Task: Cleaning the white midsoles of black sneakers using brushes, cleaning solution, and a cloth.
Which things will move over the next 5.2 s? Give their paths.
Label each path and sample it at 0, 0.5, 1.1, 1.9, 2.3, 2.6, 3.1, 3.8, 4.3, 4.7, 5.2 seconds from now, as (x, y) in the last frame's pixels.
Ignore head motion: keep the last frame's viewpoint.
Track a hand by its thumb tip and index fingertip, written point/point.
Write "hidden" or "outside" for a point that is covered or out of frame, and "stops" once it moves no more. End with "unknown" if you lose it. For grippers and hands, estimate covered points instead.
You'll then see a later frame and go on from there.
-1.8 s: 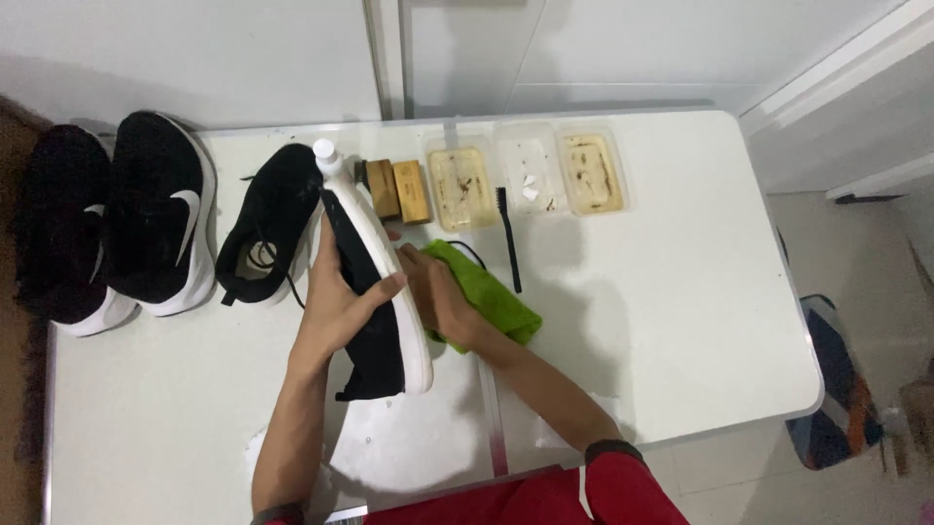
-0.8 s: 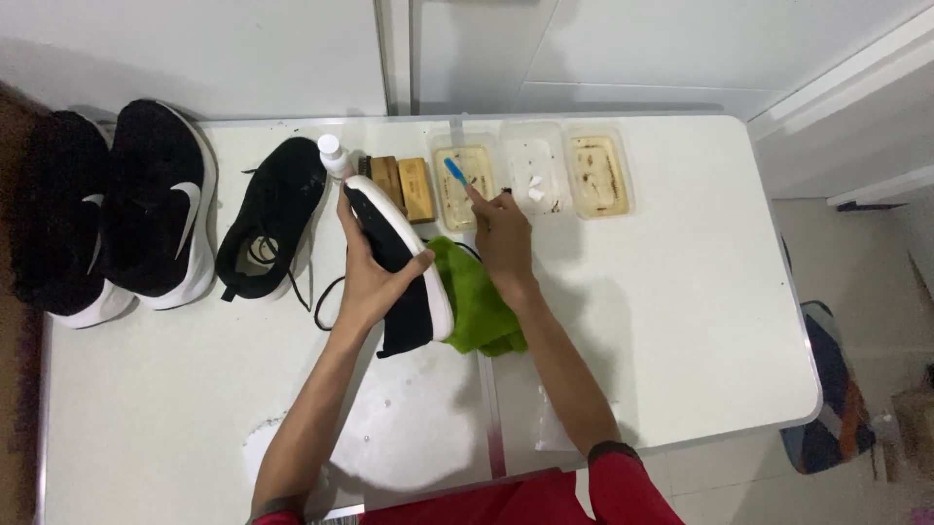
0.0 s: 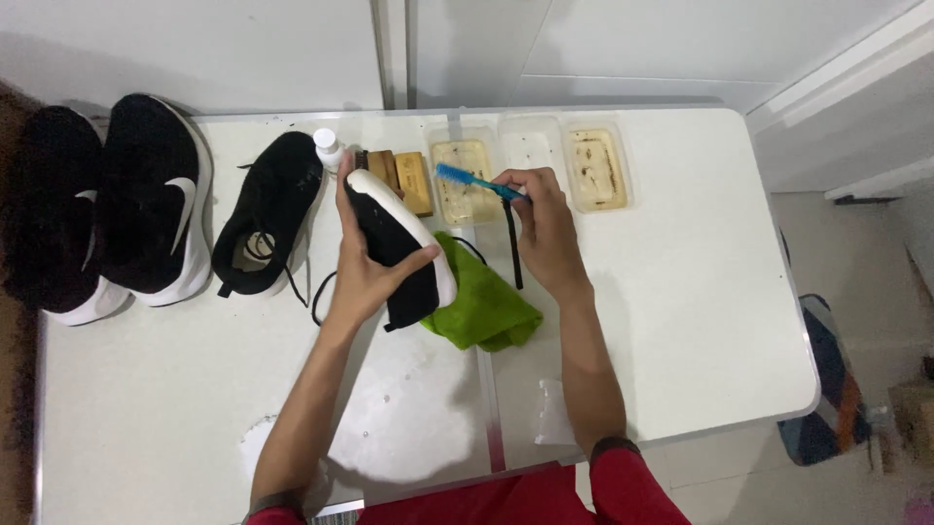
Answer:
black sneaker with white sole: (400, 249) (423, 260) (427, 260) (399, 250) (360, 263) (377, 263) (378, 266) (372, 261) (372, 260) (372, 259) (386, 266)
blue toothbrush: (487, 185) (478, 232) (482, 230) (508, 212) (453, 226) (418, 261) hidden hidden hidden hidden hidden
wooden shoe brush with black bristles: (381, 171) (381, 171) (381, 171) (381, 171) (381, 171) (381, 171) (381, 171) (388, 196) (391, 212) (401, 234) (435, 204)
left hand: (443, 259)/(344, 159) (451, 270)/(382, 167) (454, 276)/(402, 174) (407, 234)/(349, 166) (346, 230)/(312, 165) (356, 238)/(320, 174) (358, 242)/(325, 180) (349, 235)/(318, 172) (350, 241)/(321, 174) (350, 240)/(318, 173) (366, 244)/(341, 172)
right hand: (516, 194)/(496, 180) (481, 226)/(475, 221) (481, 224)/(480, 223) (500, 203)/(492, 207) (445, 224)/(436, 216) (409, 256)/(398, 233) (391, 275)/(379, 274) (412, 252)/(396, 227) (400, 255)/(387, 223) (414, 255)/(406, 243) (387, 254)/(389, 232)

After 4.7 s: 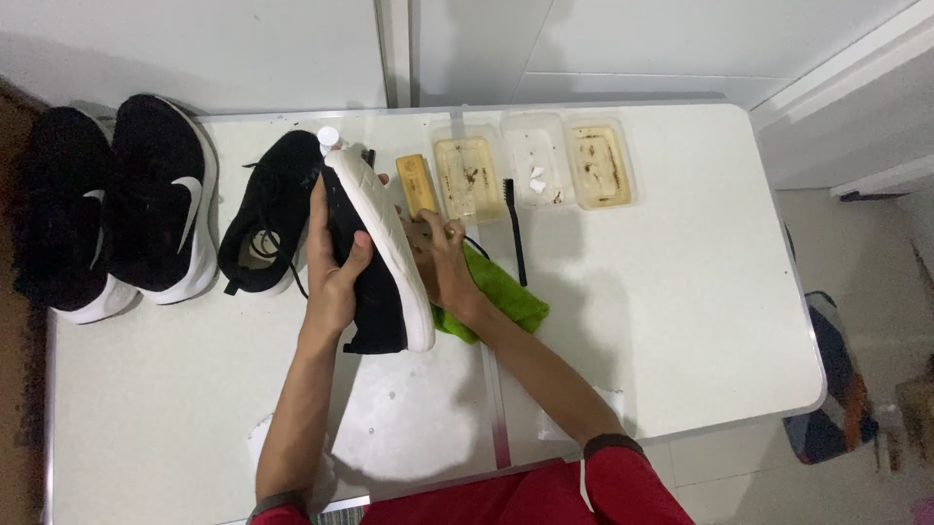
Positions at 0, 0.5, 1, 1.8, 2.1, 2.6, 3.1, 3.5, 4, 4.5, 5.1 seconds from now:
black sneaker with white sole: (376, 251) (391, 258) (404, 241) (404, 240) (402, 238) (407, 242) (423, 245) (411, 238) (432, 245) (419, 235) (400, 232)
wooden shoe brush with black bristles: (406, 226) (439, 196) (476, 163) (471, 169) (485, 155) (468, 222) (483, 219) (473, 233) (495, 208) (491, 218) (491, 253)
left hand: (356, 231)/(323, 165) (371, 235)/(346, 164) (420, 227)/(361, 155) (421, 223)/(363, 152) (418, 220)/(362, 152) (426, 225)/(357, 151) (445, 240)/(394, 163) (422, 223)/(369, 150) (455, 248)/(419, 172) (414, 224)/(390, 156) (434, 265)/(417, 178)
right hand: (417, 250)/(410, 238) (391, 248)/(393, 226) (496, 180)/(495, 148) (484, 185)/(487, 172) (521, 175)/(523, 151) (443, 251)/(454, 185) (462, 236)/(482, 185) (447, 257)/(461, 207) (474, 221)/(501, 158) (476, 245)/(478, 180) (466, 288)/(465, 226)

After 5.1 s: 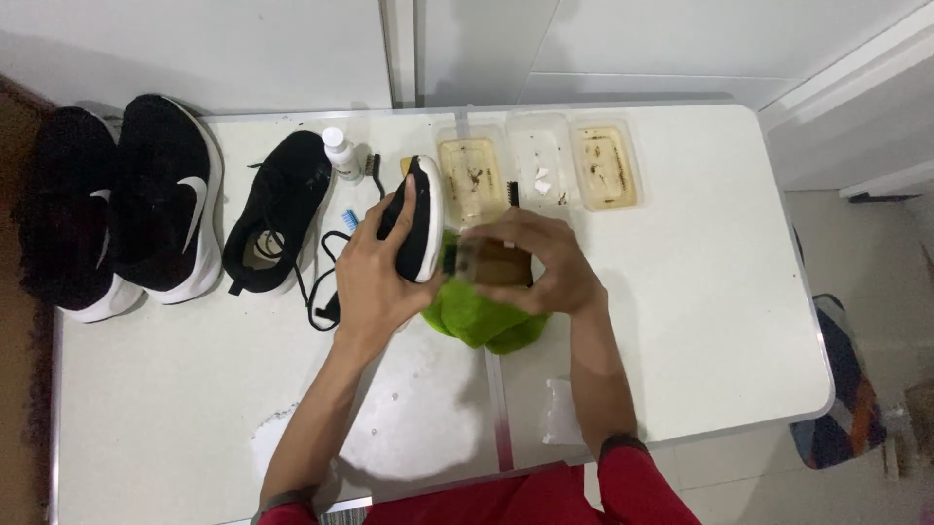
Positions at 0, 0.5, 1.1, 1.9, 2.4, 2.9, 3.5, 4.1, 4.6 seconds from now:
black sneaker with white sole: (401, 236) (410, 243) (419, 240) (411, 242) (381, 244) (388, 251) (390, 249) (414, 248) (419, 251)
wooden shoe brush with black bristles: (490, 262) (484, 252) (514, 176) (474, 195) (519, 198) (491, 222) (492, 213) (480, 256) (477, 216)
left hand: (436, 269)/(418, 182) (438, 279)/(431, 193) (444, 279)/(436, 196) (445, 244)/(424, 197) (417, 252)/(414, 199) (434, 266)/(433, 215) (435, 269)/(432, 227) (442, 258)/(438, 217) (443, 248)/(408, 201)
right hand: (467, 293)/(466, 231) (468, 275)/(465, 230) (506, 184)/(527, 138) (471, 209)/(466, 177) (511, 222)/(515, 158) (475, 238)/(477, 185) (475, 231)/(481, 177) (466, 280)/(448, 224) (458, 230)/(472, 160)

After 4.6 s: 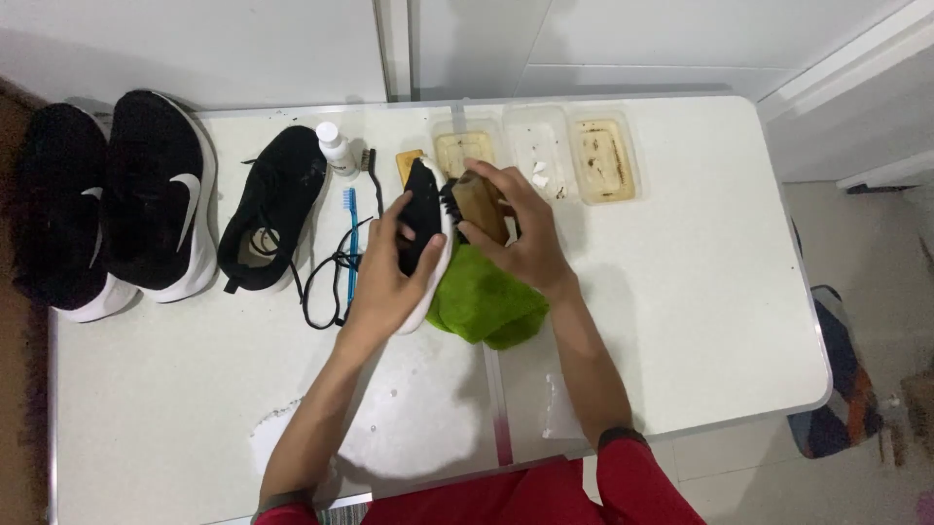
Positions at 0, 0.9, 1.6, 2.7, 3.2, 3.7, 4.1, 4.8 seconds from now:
black sneaker with white sole: (417, 245) (430, 258) (365, 244) (412, 258) (414, 254) (416, 255) (414, 252) (424, 260)
wooden shoe brush with black bristles: (476, 209) (488, 215) (479, 184) (504, 183) (482, 164) (464, 177) (498, 174) (479, 208)
left hand: (442, 242)/(406, 194) (450, 240)/(432, 217) (355, 197)/(361, 199) (428, 224)/(419, 211) (424, 229)/(389, 187) (428, 230)/(396, 187) (418, 224)/(397, 185) (439, 236)/(427, 195)
right hand: (457, 223)/(471, 152) (470, 218)/(480, 173) (444, 216)/(499, 127) (506, 179)/(501, 128) (475, 175)/(480, 135) (466, 194)/(458, 165) (493, 180)/(513, 125) (478, 213)/(495, 155)

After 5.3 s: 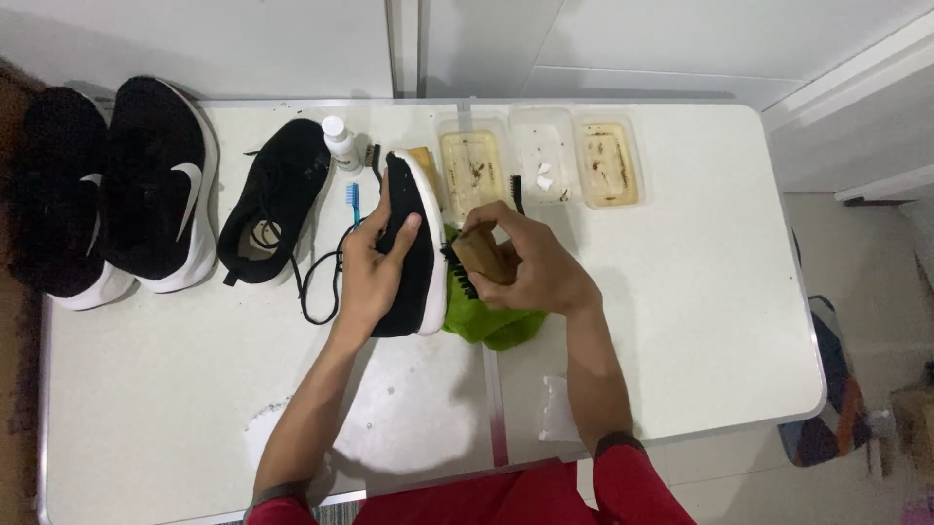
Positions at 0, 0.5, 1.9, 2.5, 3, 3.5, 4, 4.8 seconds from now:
black sneaker with white sole: (412, 248) (423, 268) (402, 270) stops
wooden shoe brush with black bristles: (479, 258) (511, 193) (477, 250) (485, 234) (493, 284) (508, 191) (482, 212) (481, 248)
left hand: (412, 217)/(392, 177) (449, 262)/(441, 208) (420, 239)/(426, 216) (425, 238)/(429, 210) (418, 231)/(424, 206) (428, 238)/(430, 205) (428, 242)/(424, 200) (423, 236)/(421, 199)
right hand: (469, 278)/(462, 221) (509, 196)/(534, 148) (468, 272)/(454, 230) (475, 254)/(468, 209) (480, 306)/(461, 270) (503, 212)/(524, 157) (489, 221)/(485, 172) (479, 273)/(469, 235)

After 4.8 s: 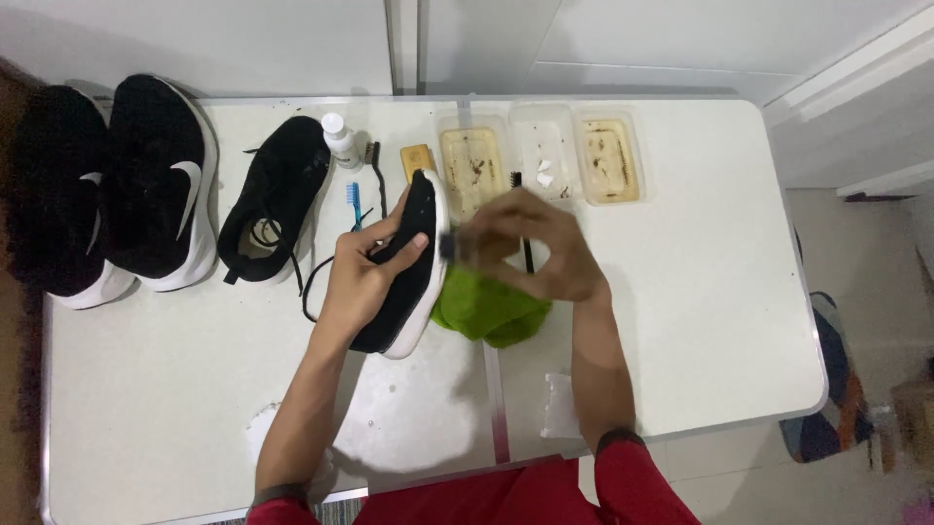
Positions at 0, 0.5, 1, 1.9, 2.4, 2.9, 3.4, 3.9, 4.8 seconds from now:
black sneaker with white sole: (404, 268) (406, 261) (406, 259) (404, 260) (404, 268) (398, 238) (366, 233) (383, 246) (428, 262)
wooden shoe brush with black bristles: (482, 244) (515, 200) (496, 207) (471, 251) (476, 234) (506, 208) (510, 231) stops
left hand: (423, 232)/(421, 194) (420, 228)/(416, 197) (416, 226)/(407, 185) (417, 227)/(416, 194) (422, 239)/(428, 219) (397, 221)/(371, 177) (361, 214)/(332, 168) (390, 229)/(360, 181) (432, 227)/(405, 185)
right hand: (479, 268)/(469, 230) (543, 191)/(535, 154) (487, 239)/(496, 185) (459, 273)/(453, 230) (455, 257)/(460, 212) (496, 224)/(513, 200) (505, 247)/(509, 218) (525, 251)/(514, 225) (542, 240)/(547, 217)

